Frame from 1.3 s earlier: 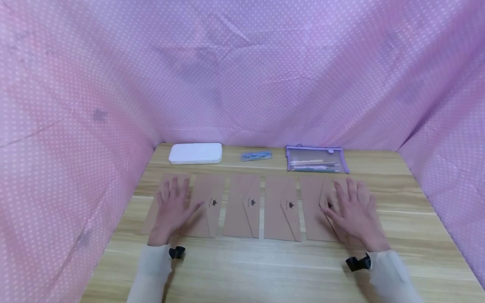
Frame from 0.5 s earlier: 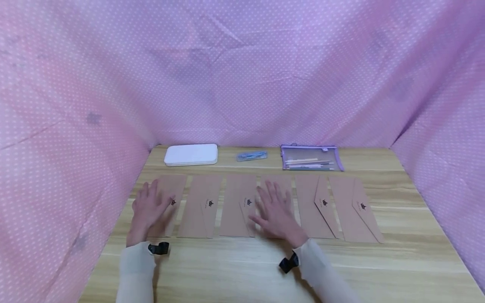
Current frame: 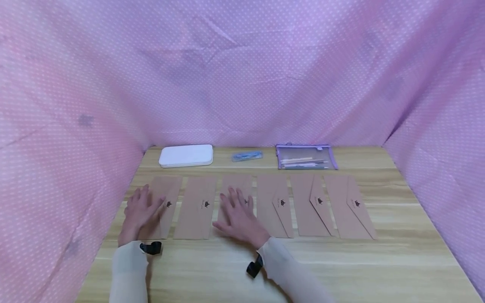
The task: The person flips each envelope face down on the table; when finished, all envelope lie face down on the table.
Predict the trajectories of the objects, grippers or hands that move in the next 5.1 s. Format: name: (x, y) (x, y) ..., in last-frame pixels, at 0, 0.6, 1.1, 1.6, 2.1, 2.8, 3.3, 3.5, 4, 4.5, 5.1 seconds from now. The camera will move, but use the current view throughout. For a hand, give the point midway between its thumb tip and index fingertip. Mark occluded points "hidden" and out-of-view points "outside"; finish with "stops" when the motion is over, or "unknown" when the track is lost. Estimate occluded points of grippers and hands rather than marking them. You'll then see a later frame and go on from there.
left hand: (150, 192) (148, 195) (149, 201) (145, 199) (143, 200) (143, 202) (146, 202) (147, 201) (139, 195) (134, 194) (125, 194)
right hand: (214, 210) (190, 213) (176, 216) (169, 219) (160, 223) (158, 227) stops

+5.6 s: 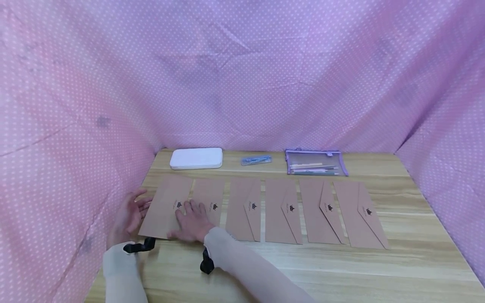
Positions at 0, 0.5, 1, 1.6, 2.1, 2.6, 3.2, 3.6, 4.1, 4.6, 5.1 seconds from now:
brown paper envelope: (167, 206) (166, 205) (170, 204) (175, 202) (180, 202) (183, 202) (190, 204) (194, 203) (195, 196) (194, 195) (187, 194)
left hand: (136, 192) (135, 189) (140, 187) (152, 188) (160, 191) (167, 196) (170, 199) (172, 202) (170, 207) (175, 214) (167, 213)
right hand: (167, 225) (164, 216) (163, 208) (167, 200) (167, 198) (168, 199) (181, 200) (193, 200) (195, 194) (195, 193) (191, 203)

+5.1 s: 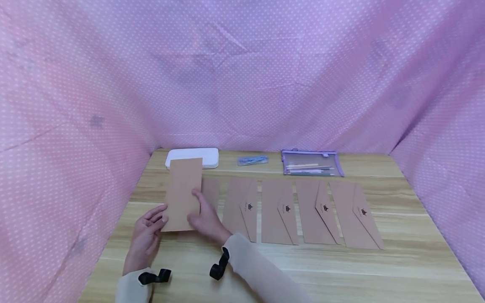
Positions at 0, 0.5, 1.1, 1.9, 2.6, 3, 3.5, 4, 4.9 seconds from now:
brown paper envelope: (183, 194) (171, 200) (166, 206) stops
left hand: (162, 214) (148, 218) (143, 221) (140, 217) (134, 216) (136, 211) (168, 204) (176, 203) (167, 200)
right hand: (187, 204) (177, 225) (170, 235) (167, 236) (175, 230) (200, 212) (211, 213) (205, 222) (204, 225)

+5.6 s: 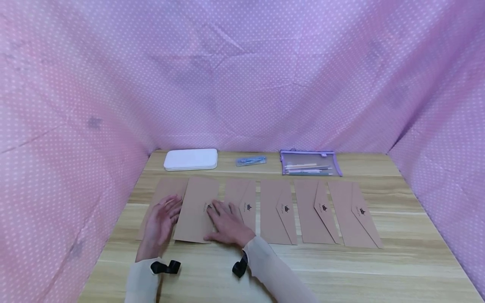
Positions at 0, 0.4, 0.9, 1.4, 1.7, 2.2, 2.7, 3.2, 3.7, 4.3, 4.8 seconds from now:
brown paper envelope: (197, 209) (198, 208) (202, 206) (206, 204) (208, 204) (211, 203) (214, 204) (217, 205) (224, 205) (226, 203) (224, 196)
left hand: (166, 201) (166, 198) (170, 195) (175, 192) (179, 192) (187, 197) (193, 204) (196, 206) (199, 210) (198, 211) (204, 216)
right hand: (201, 224) (194, 217) (191, 207) (192, 200) (192, 200) (194, 200) (197, 199) (206, 197) (218, 197) (226, 198) (225, 191)

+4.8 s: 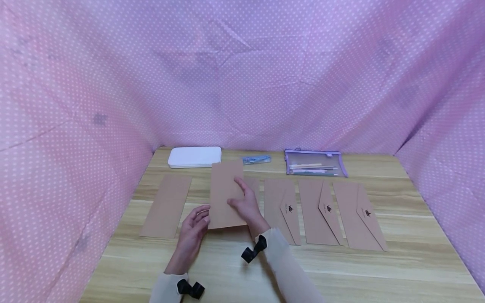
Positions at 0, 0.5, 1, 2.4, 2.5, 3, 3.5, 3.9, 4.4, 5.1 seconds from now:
brown paper envelope: (227, 194) (227, 195) (217, 195) (204, 207) stops
left hand: (207, 214) (208, 216) (198, 216) (177, 225) (176, 225) (171, 227) (165, 227) (173, 216) (202, 210) (219, 207)
right hand: (229, 190) (228, 191) (222, 206) (212, 227) (212, 226) (211, 226) (212, 225) (227, 216) (242, 211) (247, 218)

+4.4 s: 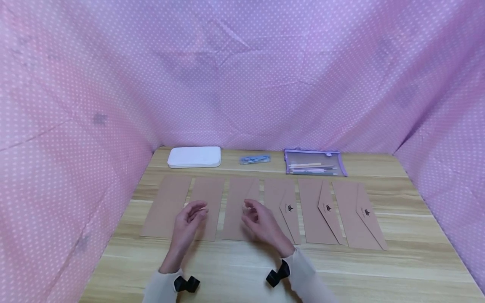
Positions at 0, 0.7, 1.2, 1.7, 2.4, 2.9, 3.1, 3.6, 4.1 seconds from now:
left hand: (202, 209) (219, 207) (220, 207) (211, 203) (209, 201) (208, 199) (208, 199) (217, 199) (227, 203)
right hand: (242, 211) (247, 217) (245, 223) (245, 223) (245, 222) (240, 213) (239, 210) (241, 206) (244, 202)

